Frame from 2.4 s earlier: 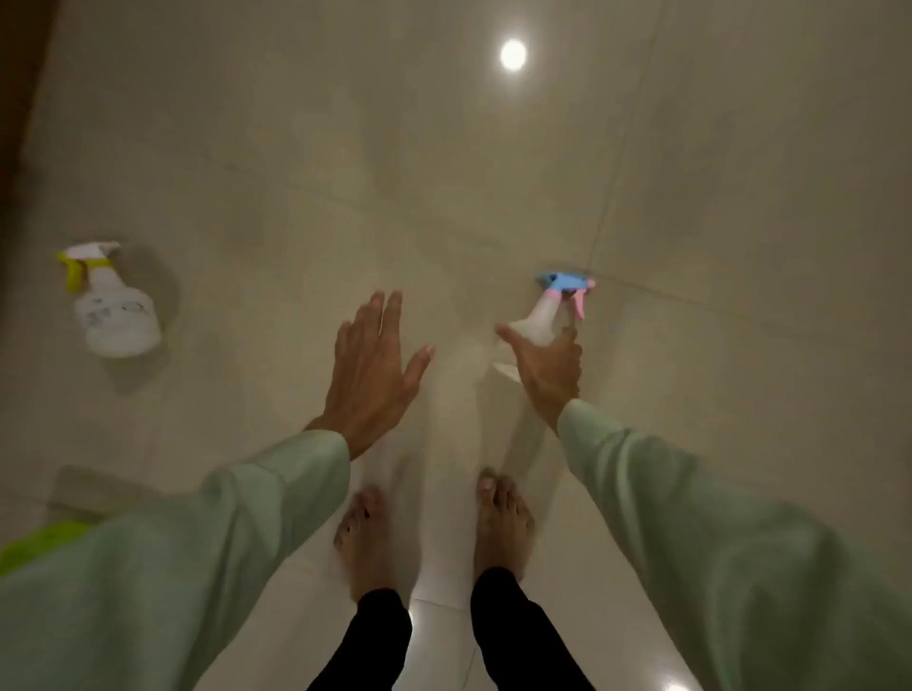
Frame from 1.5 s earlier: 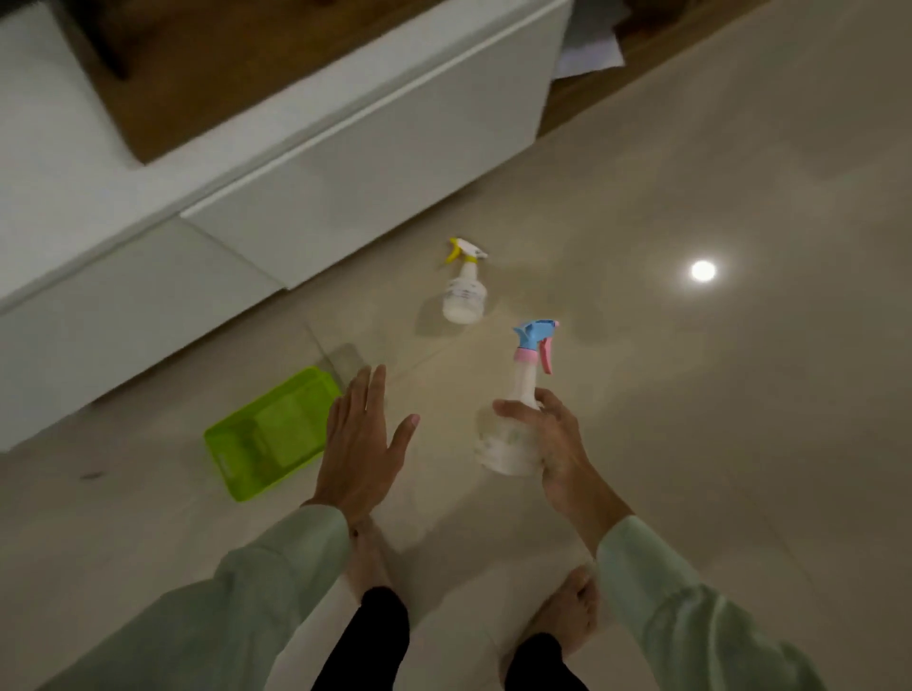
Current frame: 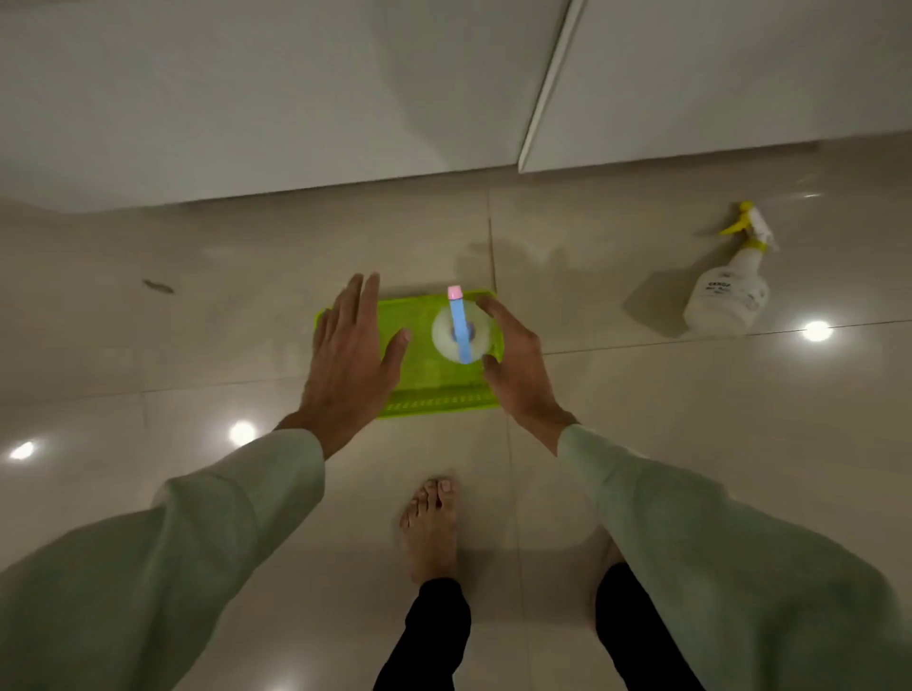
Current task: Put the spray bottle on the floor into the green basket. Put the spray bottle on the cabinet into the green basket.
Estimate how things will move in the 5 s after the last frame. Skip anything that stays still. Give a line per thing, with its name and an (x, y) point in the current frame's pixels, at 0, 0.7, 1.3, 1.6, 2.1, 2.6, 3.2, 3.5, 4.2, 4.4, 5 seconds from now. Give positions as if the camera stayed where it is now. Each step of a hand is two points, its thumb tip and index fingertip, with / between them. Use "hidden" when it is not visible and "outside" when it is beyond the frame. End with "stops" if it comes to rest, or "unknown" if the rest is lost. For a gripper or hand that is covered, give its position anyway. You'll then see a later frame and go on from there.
spray bottle with yellow and white trigger: (734, 282) (734, 282) (743, 295) (688, 288) (337, 339) (352, 346) stops
spray bottle with red collar and white trigger: hidden hidden hidden outside outside outside outside outside outside outside (131, 21)
left hand: (404, 327)/(370, 274) (682, 259)/(661, 201) (682, 289)/(658, 226) (578, 234)/(534, 152) (168, 309)/(137, 238) (224, 338)/(202, 287) (115, 297)/(83, 215) outside unknown
right hand: (497, 364)/(481, 302) (738, 268)/(788, 274) (717, 290)/(726, 280) (699, 227)/(692, 239) (278, 335)/(326, 316) (328, 364)/(341, 344) (238, 367)/(297, 290) outside outside outside outside

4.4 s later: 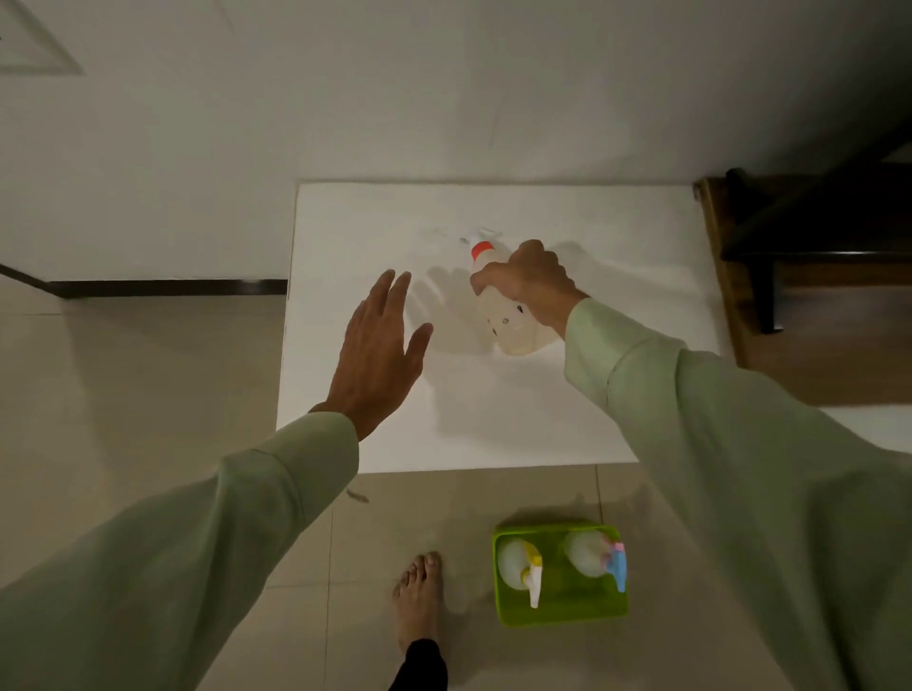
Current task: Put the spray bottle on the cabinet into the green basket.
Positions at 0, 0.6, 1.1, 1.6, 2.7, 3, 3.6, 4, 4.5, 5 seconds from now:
spray bottle with blue and pink trigger: (598, 557) (598, 557) (598, 557) (598, 557) (604, 566) (602, 568) (602, 568) (604, 570) stops
spray bottle with yellow and white trigger: (523, 566) (523, 566) (523, 566) (523, 566) (526, 568) (531, 567) (538, 570) (539, 571) (544, 580) (548, 584)
spray bottle with red collar and white trigger: (506, 299) (669, 564) (623, 672) (580, 601) (576, 607) (576, 607) (576, 607) (576, 607) (576, 607) (569, 597)
left hand: (427, 322)/(403, 273) (613, 543)/(592, 473) (594, 648)/(584, 592) (546, 600)/(536, 554) (536, 569)/(525, 575) (539, 571)/(531, 582) (549, 573)/(541, 584) (547, 571)/(536, 581) (562, 583)/(541, 572) (559, 595)/(531, 576)
right hand: (469, 284)/(507, 269) (679, 559)/(687, 540) (613, 667)/(642, 655) (569, 597)/(590, 588) (604, 572)/(613, 558) (612, 571)/(614, 574) (608, 566)/(611, 570) (607, 566)/(610, 569) (619, 591)/(639, 583) (574, 599)/(577, 597)

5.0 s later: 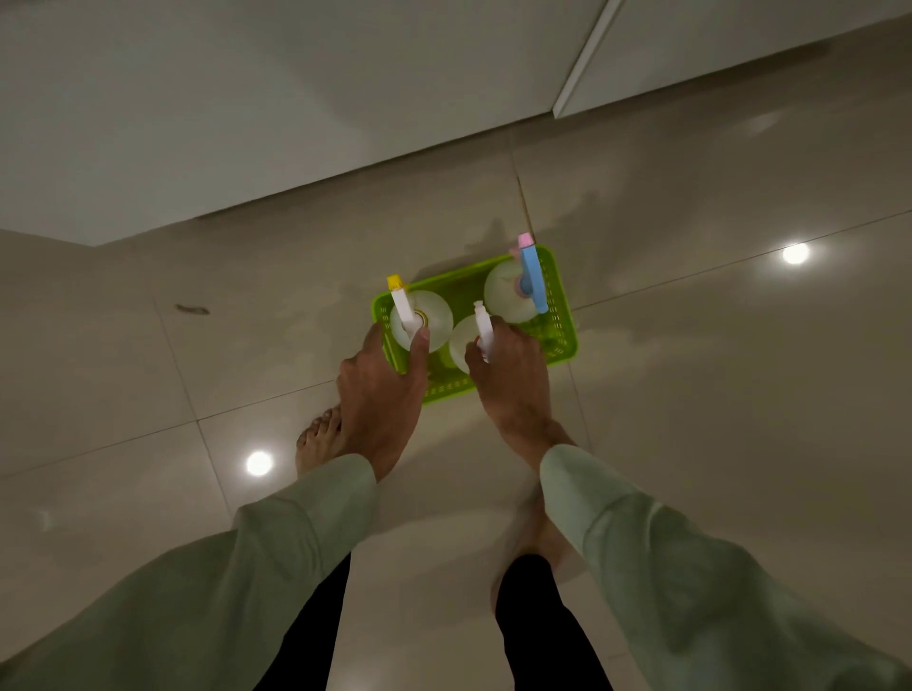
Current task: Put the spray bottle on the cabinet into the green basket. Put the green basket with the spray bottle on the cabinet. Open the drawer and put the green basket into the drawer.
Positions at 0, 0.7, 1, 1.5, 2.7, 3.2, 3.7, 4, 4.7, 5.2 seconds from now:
spray bottle with blue and pink trigger: (519, 286) (519, 286) (519, 286) (519, 286) outside outside outside stops
spray bottle with yellow and white trigger: (418, 318) (418, 318) (418, 318) (418, 318) outside outside outside stops
spray bottle with red collar and white trigger: (477, 342) (480, 345) (482, 347) (482, 347) outside outside outside stops
green plastic basket: (473, 323) (473, 323) (473, 323) (471, 326) outside outside outside stops
white cabinet drawer: (285, 103) (285, 103) (285, 103) (285, 103) (285, 103) (285, 103) (285, 103) (285, 103) (277, 141) (234, 153)
left hand: (425, 322)/(393, 316) (424, 322)/(397, 319) (396, 334)/(388, 317) (407, 367)/(385, 338) outside outside unknown
right hand: (477, 339)/(484, 337) (446, 354)/(492, 319) (543, 343)/(556, 331) (548, 327)/(549, 302) outside outside outside (273, 113)/(258, 140) (397, 132)/(355, 151) (288, 209)/(272, 190)

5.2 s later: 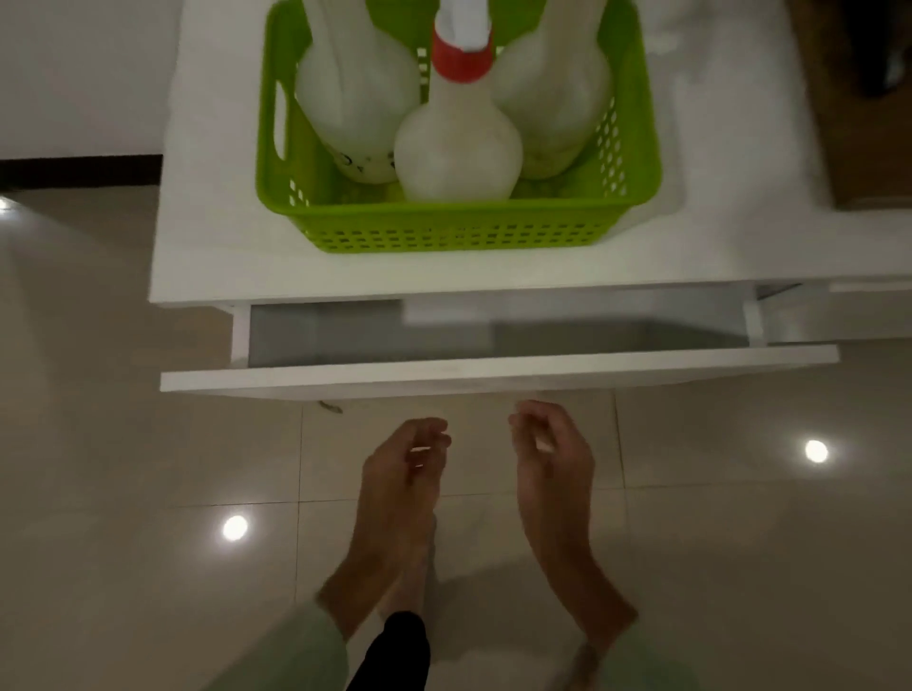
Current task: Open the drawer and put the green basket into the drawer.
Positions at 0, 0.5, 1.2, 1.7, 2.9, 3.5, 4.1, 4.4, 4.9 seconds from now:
spray bottle with blue and pink trigger: (559, 78) (559, 78) (559, 78) (559, 78) (639, 344) (590, 404) (562, 411) (559, 423) (582, 438)
spray bottle with yellow and white trigger: (353, 78) (353, 78) (353, 78) (353, 78) (413, 361) (448, 407) (448, 418) (448, 428) (459, 446)
spray bottle with red collar and white trigger: (459, 125) (459, 125) (459, 125) (459, 125) (537, 467) (524, 471) (510, 464) (507, 477) (525, 501)
green plastic basket: (459, 131) (459, 131) (459, 131) (459, 131) (530, 423) (523, 447) (508, 449) (505, 456) (524, 474)
white cabinet drawer: (499, 373) (509, 413) (516, 583) (520, 608) stops
left hand: (435, 438)/(448, 420) (459, 456)/(451, 398) (431, 628)/(454, 581) (275, 244)/(244, 221) (334, 497)/(328, 416) (404, 481)/(400, 458) (409, 487)/(406, 463) (414, 479)/(405, 465) (453, 609)/(448, 554)
right hand: (523, 415)/(518, 402) (540, 441)/(521, 392) (604, 639)/(551, 575) (676, 227)/(700, 197) (733, 486)/(711, 394) (650, 487)/(630, 445) (601, 450)/(598, 442) (600, 461)/(597, 447) (643, 564)/(628, 509)

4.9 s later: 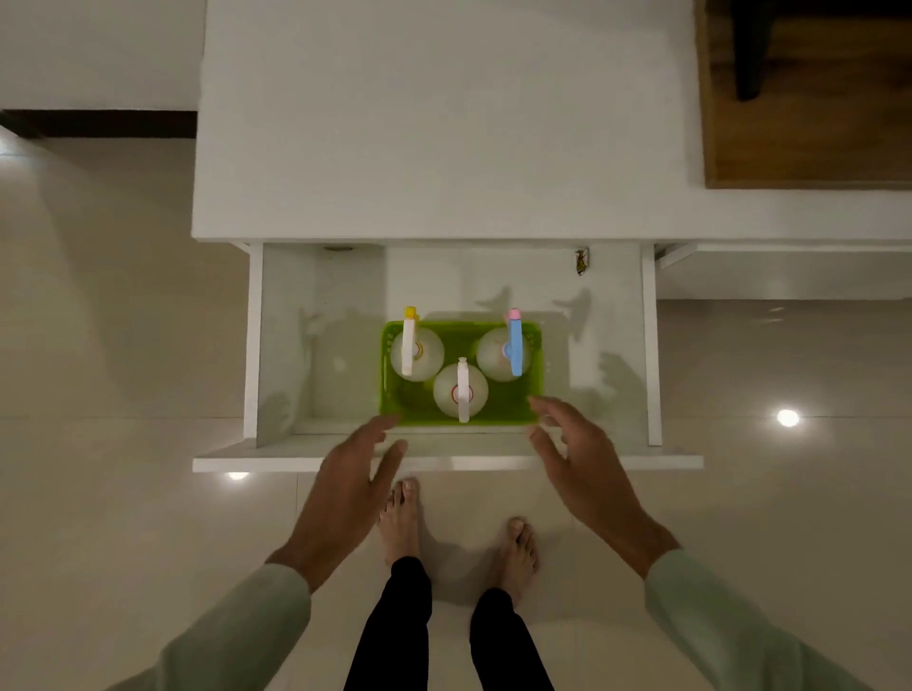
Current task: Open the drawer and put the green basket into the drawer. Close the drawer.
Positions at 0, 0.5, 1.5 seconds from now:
white cabinet drawer: (450, 460) (452, 455) (451, 259)
left hand: (402, 446)/(403, 419) (402, 480)/(423, 448) (402, 255)/(430, 226)
right hand: (533, 429)/(530, 397) (557, 482)/(517, 452) (546, 269)/(500, 212)

